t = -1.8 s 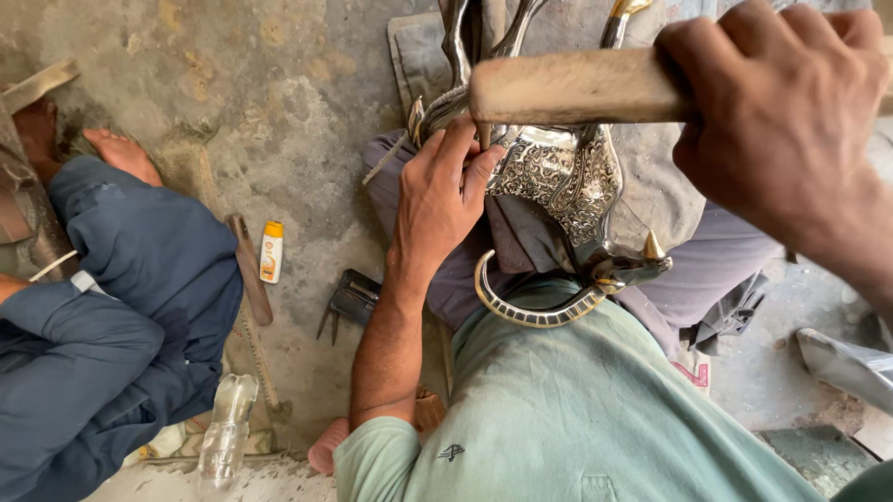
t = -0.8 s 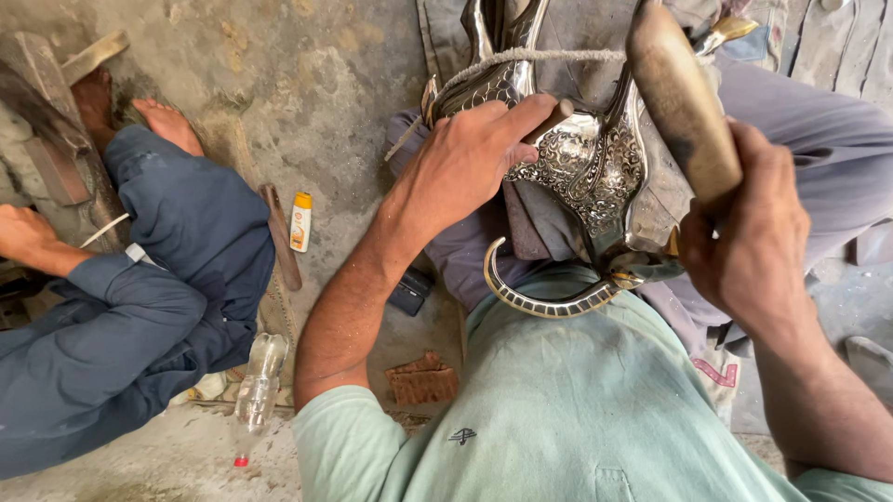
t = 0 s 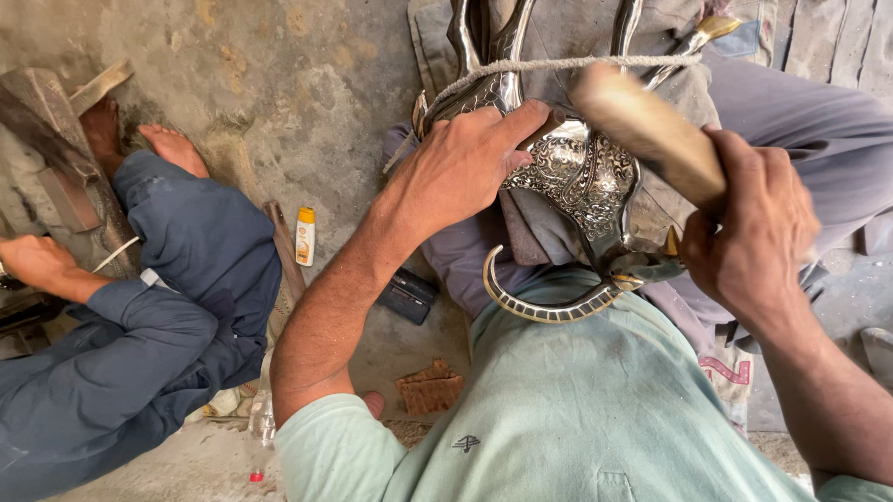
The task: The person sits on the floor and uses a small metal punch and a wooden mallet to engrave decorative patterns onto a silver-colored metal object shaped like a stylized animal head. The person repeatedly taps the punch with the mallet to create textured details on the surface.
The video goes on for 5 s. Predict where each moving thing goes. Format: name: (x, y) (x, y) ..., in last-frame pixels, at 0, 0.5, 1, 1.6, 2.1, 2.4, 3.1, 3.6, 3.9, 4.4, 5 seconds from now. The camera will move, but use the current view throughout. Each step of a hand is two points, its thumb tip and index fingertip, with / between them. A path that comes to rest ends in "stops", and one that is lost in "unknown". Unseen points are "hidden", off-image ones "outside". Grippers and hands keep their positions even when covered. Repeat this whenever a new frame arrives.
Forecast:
wooden mallet stick: (677, 156) (683, 178) (676, 176) (696, 135) (693, 136) (733, 107) (748, 115) (697, 138) (680, 155) (683, 149) (711, 90)
small metal punch: (543, 128) (539, 129) (540, 126) (521, 108) (531, 114) (538, 111) (548, 116) (549, 119) (544, 123) (544, 117) (539, 101)
left hand: (529, 159)/(539, 112) (526, 156)/(540, 109) (523, 155)/(539, 109) (524, 144)/(525, 92) (528, 145)/(532, 97) (530, 145)/(535, 95) (535, 148)/(539, 105) (530, 151)/(540, 108) (530, 151)/(543, 106) (529, 146)/(540, 97) (524, 134)/(536, 88)
right hand: (713, 208)/(722, 128) (712, 212)/(713, 140) (715, 225)/(710, 158) (730, 192)/(743, 116) (731, 188)/(735, 111) (714, 181)/(764, 101) (717, 192)/(777, 113) (732, 201)/(750, 123) (719, 192)/(711, 133) (721, 214)/(727, 144) (733, 158)/(753, 86)

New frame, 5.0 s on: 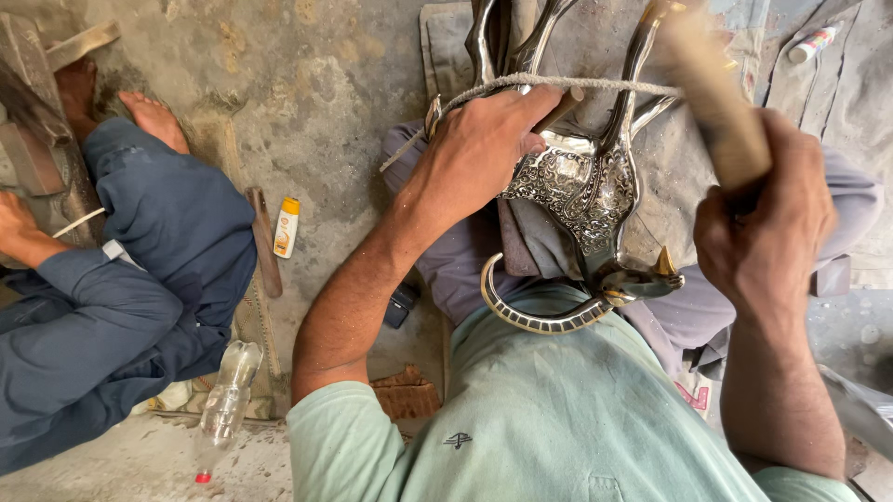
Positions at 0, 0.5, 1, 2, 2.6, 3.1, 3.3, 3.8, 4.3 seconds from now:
wooden mallet stick: (723, 119) (735, 106) (749, 116) (524, 49) (489, 86) (500, 96) (506, 80) (540, 94) (519, 89)
small metal punch: (560, 109) (555, 104) (435, 126) (435, 166) hidden hidden hidden hidden hidden
left hand: (541, 139)/(560, 95) (523, 127)/(554, 92) (460, 143)/(434, 94) (457, 166)/(442, 151) (456, 166)/(443, 150) (463, 170)/(443, 152) (462, 172)/(446, 155) (467, 166)/(453, 150) (474, 171)/(456, 150)
right hand: (734, 184)/(763, 119) (700, 196)/(740, 141) (743, 182)/(792, 130) (562, 59)/(542, 22) (544, 63)/(495, 34) (561, 55)/(510, 38) (571, 63)/(518, 29) (648, 50)/(594, 14) (588, 49)/(551, 33)

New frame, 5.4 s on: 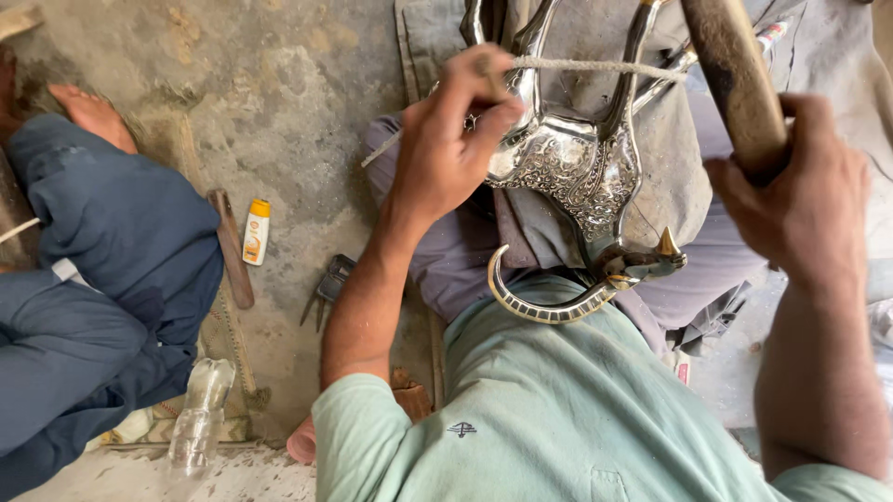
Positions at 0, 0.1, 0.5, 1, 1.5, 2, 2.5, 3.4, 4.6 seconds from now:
wooden mallet stick: (739, 91) (751, 103) (841, 113) (717, 117) (788, 83) (730, 108) (823, 101) (824, 63) (734, 78)
small metal punch: (493, 79) (556, 73) (598, 82) (590, 86) (582, 96) (585, 105) (584, 105) (583, 108) (571, 109)
left hand: (516, 102)/(500, 56) (563, 106)/(563, 44) (588, 115)/(612, 55) (585, 116)/(607, 58) (576, 125)/(597, 72) (569, 135)/(600, 85) (571, 137)/(602, 82) (567, 139)/(600, 82) (559, 144)/(591, 80)
right hand: (724, 168)/(775, 114) (727, 183)/(779, 108) (767, 190)/(831, 127) (757, 158)/(765, 108) (758, 145)/(817, 80) (741, 153)/(747, 123) (719, 145)/(747, 115) (733, 121)/(759, 67) (727, 73)/(745, 33)

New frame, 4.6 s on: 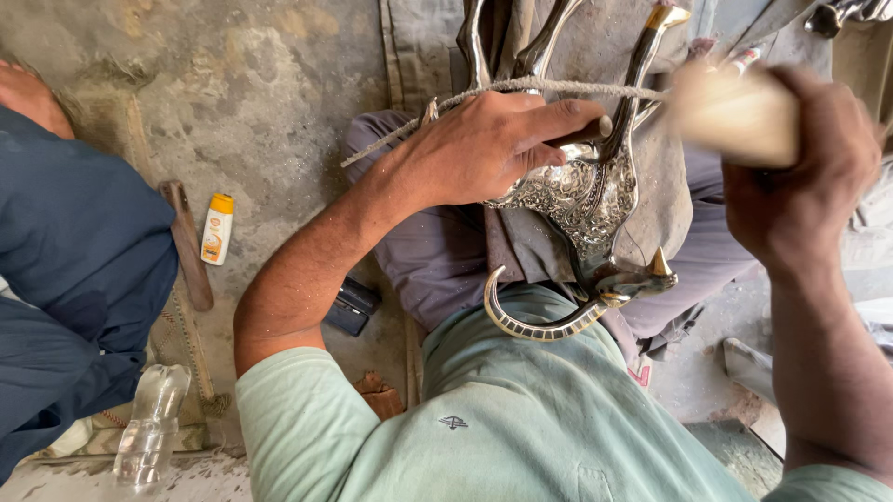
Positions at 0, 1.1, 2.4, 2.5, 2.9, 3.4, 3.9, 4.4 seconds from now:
wooden mallet stick: (744, 119) (812, 109) (815, 95) (765, 112) (815, 95) (818, 97) (734, 102) (710, 125)
left hand: (566, 165)/(608, 106) (563, 168)/(597, 105) (564, 156)/(591, 99) (561, 158)/(596, 99) (562, 158)/(588, 100) (559, 159)/(589, 98) (554, 162)/(577, 105) (551, 165)/(582, 104)
right hand: (734, 111)/(764, 79) (729, 113)/(789, 37) (727, 140)/(739, 126) (752, 130)/(765, 107) (754, 139)/(767, 117) (733, 147)/(728, 140) (722, 131)/(761, 79) (737, 120)/(747, 76)

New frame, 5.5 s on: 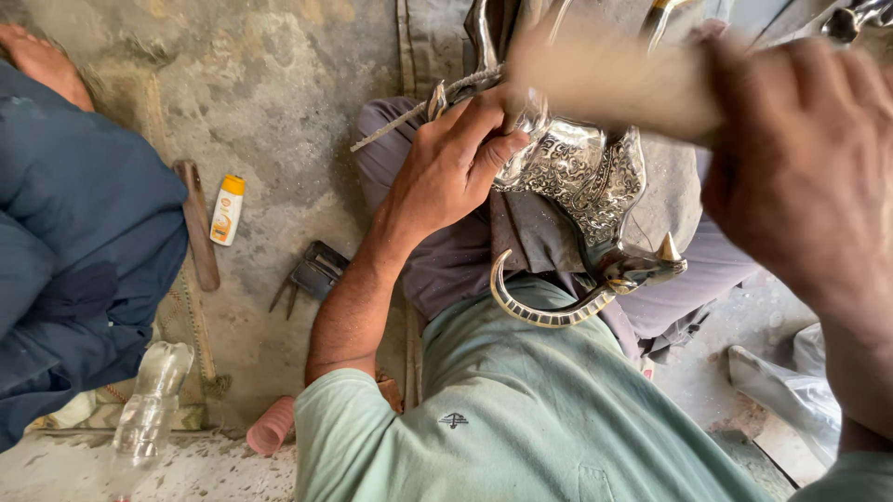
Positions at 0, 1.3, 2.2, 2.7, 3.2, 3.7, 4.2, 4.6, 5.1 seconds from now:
wooden mallet stick: (656, 91) (672, 79) (693, 69) (562, 87) (552, 93) (550, 117) (552, 92) (581, 116) (690, 75)
small metal punch: (508, 119) (516, 121) (448, 125) (453, 157) (458, 159) (458, 158) (458, 156) (467, 162) (400, 172)
left hand: (524, 136)/(516, 94) (524, 137)/(523, 93) (481, 136)/(473, 109) (483, 161)/(468, 144) (483, 162)/(470, 141) (480, 160)/(469, 139) (479, 161)/(470, 141) (481, 169)/(474, 150) (423, 168)/(391, 147)
right hand: (729, 131)/(736, 53) (736, 111)/(727, 46) (763, 112)/(753, 34) (688, 68)/(642, 43) (673, 69)/(633, 43) (634, 82)/(592, 37) (649, 91)/(623, 48) (660, 112)/(668, 82) (724, 146)/(760, 54)

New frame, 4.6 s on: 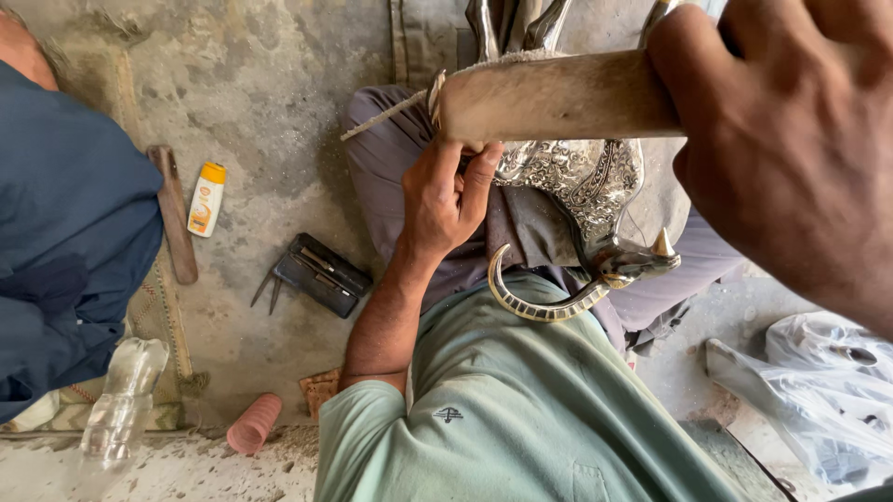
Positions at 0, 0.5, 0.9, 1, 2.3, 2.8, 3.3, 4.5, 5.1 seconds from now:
wooden mallet stick: (600, 95) (699, 63) (667, 89) (641, 76) (628, 98) (621, 112) (612, 63) (640, 106) (628, 119)
small metal punch: (473, 146) (407, 152) (478, 145) (474, 144) (473, 146) (475, 143) (477, 141) hidden hidden
left hand: (487, 154)/(479, 136) (431, 148)/(398, 126) (501, 149)/(480, 126) (500, 144)/(476, 119) (494, 148)/(485, 137) (503, 145)/(487, 144) (501, 139)/(481, 118) (503, 148)/(491, 138) (500, 152)/(492, 156)
right hand: (679, 92)/(690, 61) (728, 135)/(767, 44) (761, 114)/(769, 7) (724, 132)/(736, 33) (740, 84)/(716, 57) (752, 107)/(727, 74) (772, 82)/(724, 43) (748, 96)/(738, 60) (775, 96)/(760, 68)

